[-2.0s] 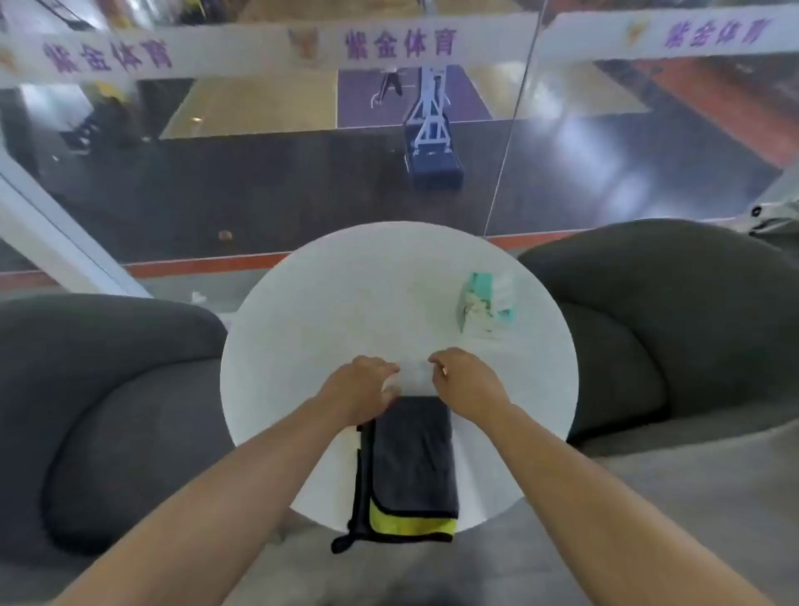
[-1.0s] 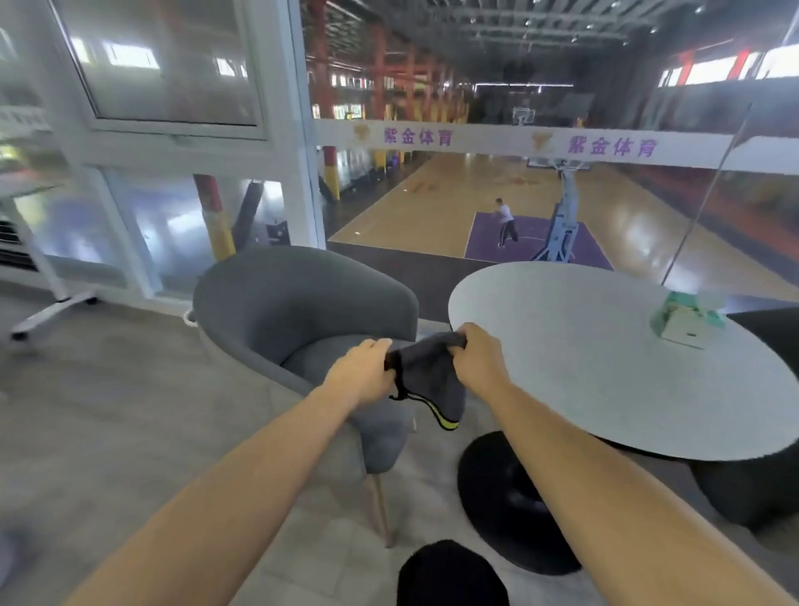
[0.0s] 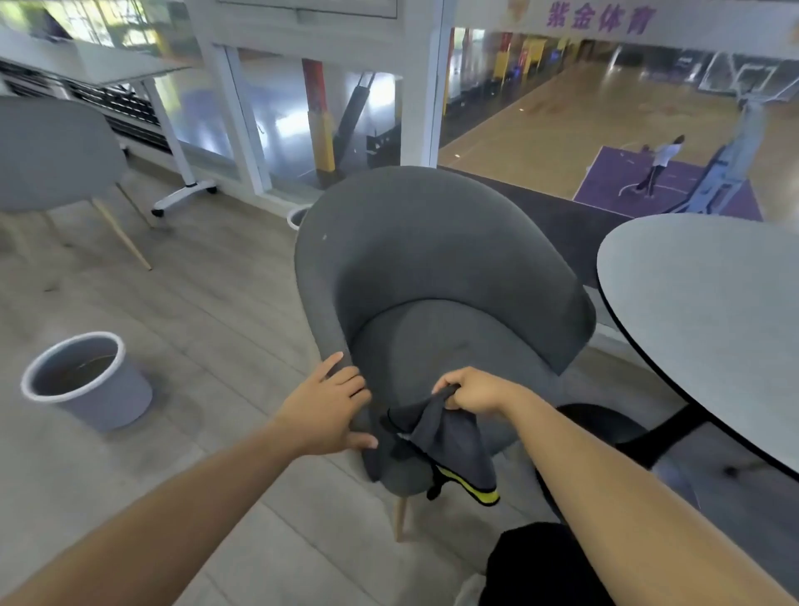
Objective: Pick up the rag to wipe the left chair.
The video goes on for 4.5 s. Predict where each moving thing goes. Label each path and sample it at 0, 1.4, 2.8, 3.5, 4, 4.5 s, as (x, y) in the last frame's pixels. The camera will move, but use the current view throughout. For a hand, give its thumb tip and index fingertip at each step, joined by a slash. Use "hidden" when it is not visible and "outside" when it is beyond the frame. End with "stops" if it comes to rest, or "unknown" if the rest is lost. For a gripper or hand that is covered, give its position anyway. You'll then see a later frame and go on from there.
dark grey and yellow rag: (447, 445) (368, 456) (382, 545) (379, 356) (374, 372) (393, 484)
left hand: (373, 443)/(356, 405) (323, 340)/(323, 322) (329, 423)/(335, 405) (325, 340)/(318, 317) (327, 337)/(321, 322) (328, 339)/(322, 328)
right hand: (449, 400)/(435, 403) (374, 432)/(374, 404) (378, 530)/(347, 526) (383, 358)/(364, 340) (375, 372)/(360, 360) (399, 491)/(367, 487)

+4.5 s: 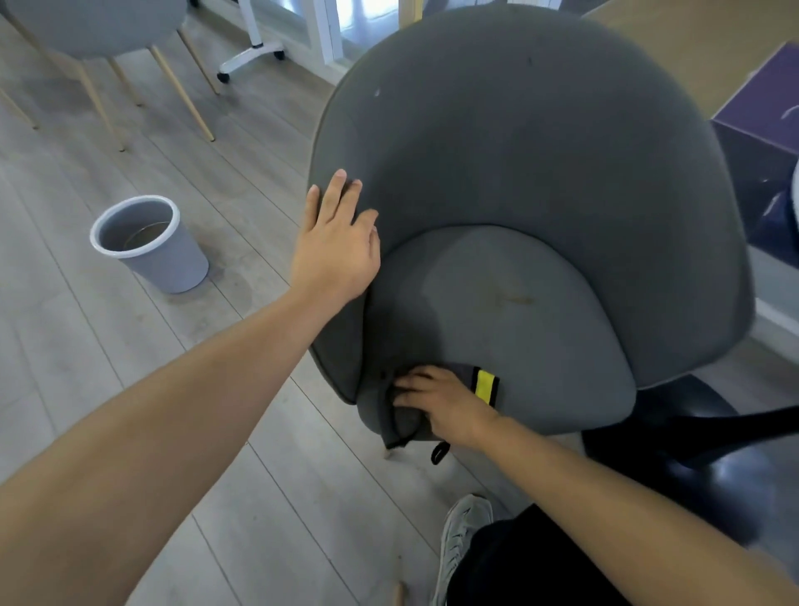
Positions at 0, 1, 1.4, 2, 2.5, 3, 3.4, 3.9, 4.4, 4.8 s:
dark grey and yellow rag: (424, 406) (472, 244) (477, 256) (473, 400) (513, 333) (509, 249) (508, 310) (478, 463) (543, 300) (520, 261)
left hand: (371, 226)/(367, 213) (413, 298)/(406, 285) (411, 299)/(404, 285) (422, 350)/(421, 338) (431, 308)/(429, 299) (427, 315)/(424, 299) (429, 314)/(424, 301) (438, 375)/(433, 373) (444, 319)/(440, 309) (426, 312)/(425, 295)
right hand: (429, 415)/(395, 403) (481, 239)/(461, 223) (488, 252)/(463, 242) (484, 404)/(455, 381) (541, 323)/(501, 307) (522, 250)/(501, 236) (525, 311)/(499, 296) (490, 453)/(457, 437) (562, 291)/(535, 274) (534, 263)/(514, 248)

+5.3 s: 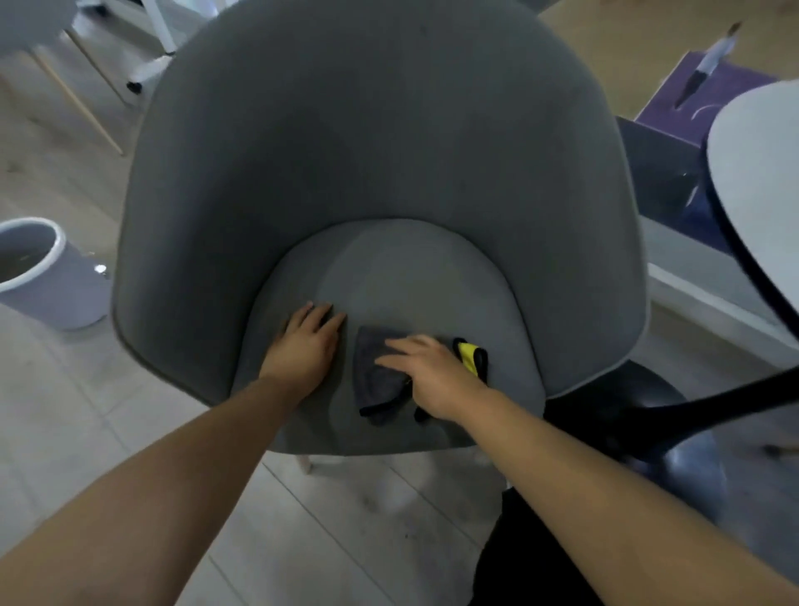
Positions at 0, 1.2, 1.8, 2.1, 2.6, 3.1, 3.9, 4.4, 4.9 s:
dark grey and yellow rag: (399, 372) (454, 265) (465, 402) (402, 504) (504, 374) (421, 382) (326, 396) (499, 363) (279, 370)
left hand: (333, 334)/(336, 319) (389, 324)/(389, 306) (372, 402)/(375, 390) (338, 465)/(342, 452) (250, 340)/(259, 317) (188, 283)/(202, 258) (179, 278)/(190, 254) (191, 248)/(208, 221) (192, 250)/(207, 227)
right hand: (418, 376)/(379, 355) (473, 272)/(448, 253) (491, 417)/(461, 385) (427, 496)/(398, 468) (522, 386)/(520, 346) (407, 411)/(423, 377) (337, 428)/(331, 385) (489, 382)/(504, 359) (250, 378)/(266, 341)

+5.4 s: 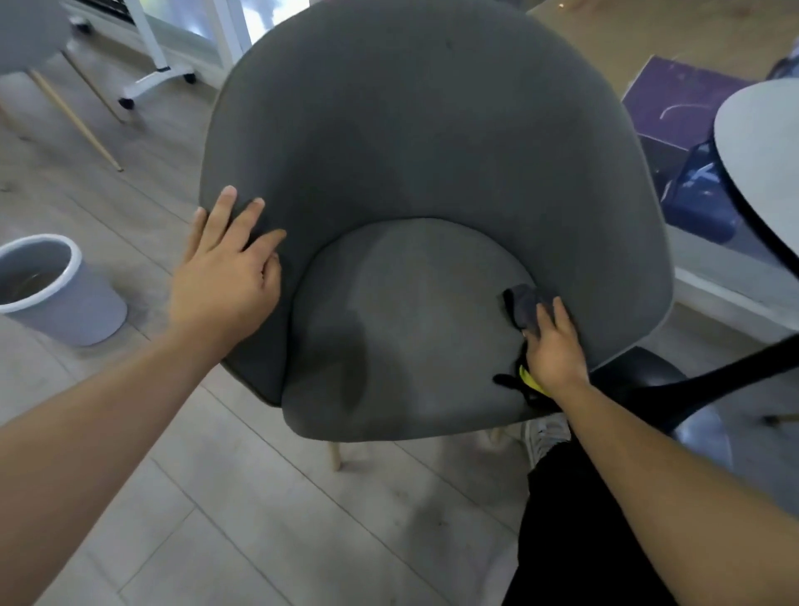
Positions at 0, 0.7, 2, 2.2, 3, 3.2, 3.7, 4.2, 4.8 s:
dark grey and yellow rag: (528, 327) (322, 344) (459, 297) (510, 297) (426, 289) (504, 290) (432, 259) (422, 251) (352, 243)
left hand: (270, 250)/(275, 225) (267, 249)/(272, 229) (270, 250)/(274, 230) (274, 250)/(279, 227) (276, 257)/(275, 238) (327, 276)/(320, 261) (343, 332)/(339, 310) stops
right hand: (531, 332)/(543, 307) (321, 348)/(313, 304) (460, 322)/(464, 275) (521, 306)/(527, 273) (431, 320)/(431, 266) (507, 318)/(515, 267) (430, 276)/(436, 238) (430, 273)/(426, 231) (357, 250)/(351, 226)

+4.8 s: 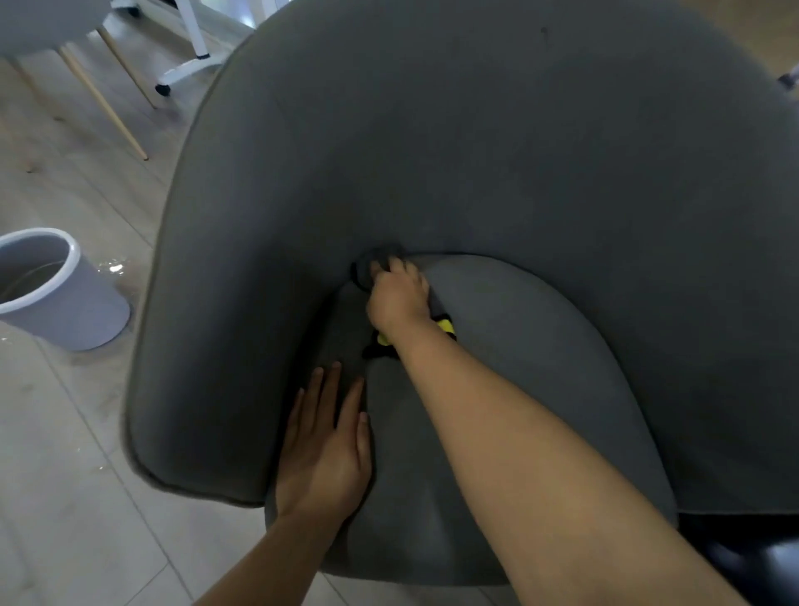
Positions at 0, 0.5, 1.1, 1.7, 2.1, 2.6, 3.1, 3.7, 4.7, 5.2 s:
dark grey and yellow rag: (381, 282) (515, 283) (455, 281) (370, 287) (539, 297) (387, 318) (569, 354) (380, 365) (425, 403) (474, 428)
left hand: (358, 414)/(352, 381) (359, 418)/(354, 381) (355, 416)/(350, 382) (354, 415)/(352, 379) (357, 415)/(353, 382) (355, 416)/(352, 383) (357, 401)/(359, 380) (234, 317)/(236, 248) (226, 312)/(241, 261) (258, 347)/(268, 290)
right hand: (386, 292)/(382, 259) (531, 302)/(526, 262) (469, 283)/(465, 258) (371, 299)/(369, 265) (551, 317)/(555, 277) (408, 333)/(389, 287) (566, 380)/(583, 334) (397, 393)/(383, 338) (431, 451)/(433, 383) (468, 458)/(484, 399)

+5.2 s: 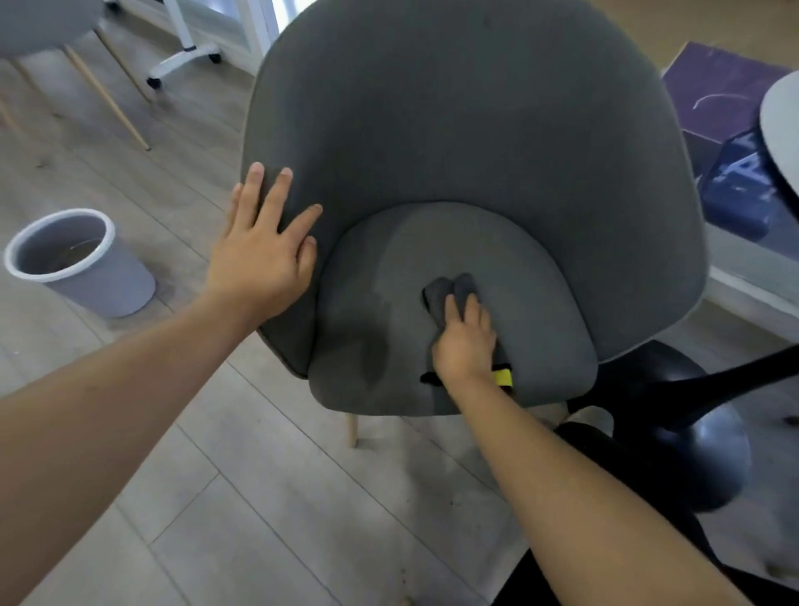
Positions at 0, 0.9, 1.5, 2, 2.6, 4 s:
dark grey and yellow rag: (452, 312) (444, 342) (457, 353) (506, 347) (373, 260) (399, 230)
right hand: (449, 332)/(458, 292) (436, 379)/(444, 336) (465, 383)/(462, 342) (492, 381)/(503, 345) (402, 273)/(370, 244) (426, 233)/(391, 219)

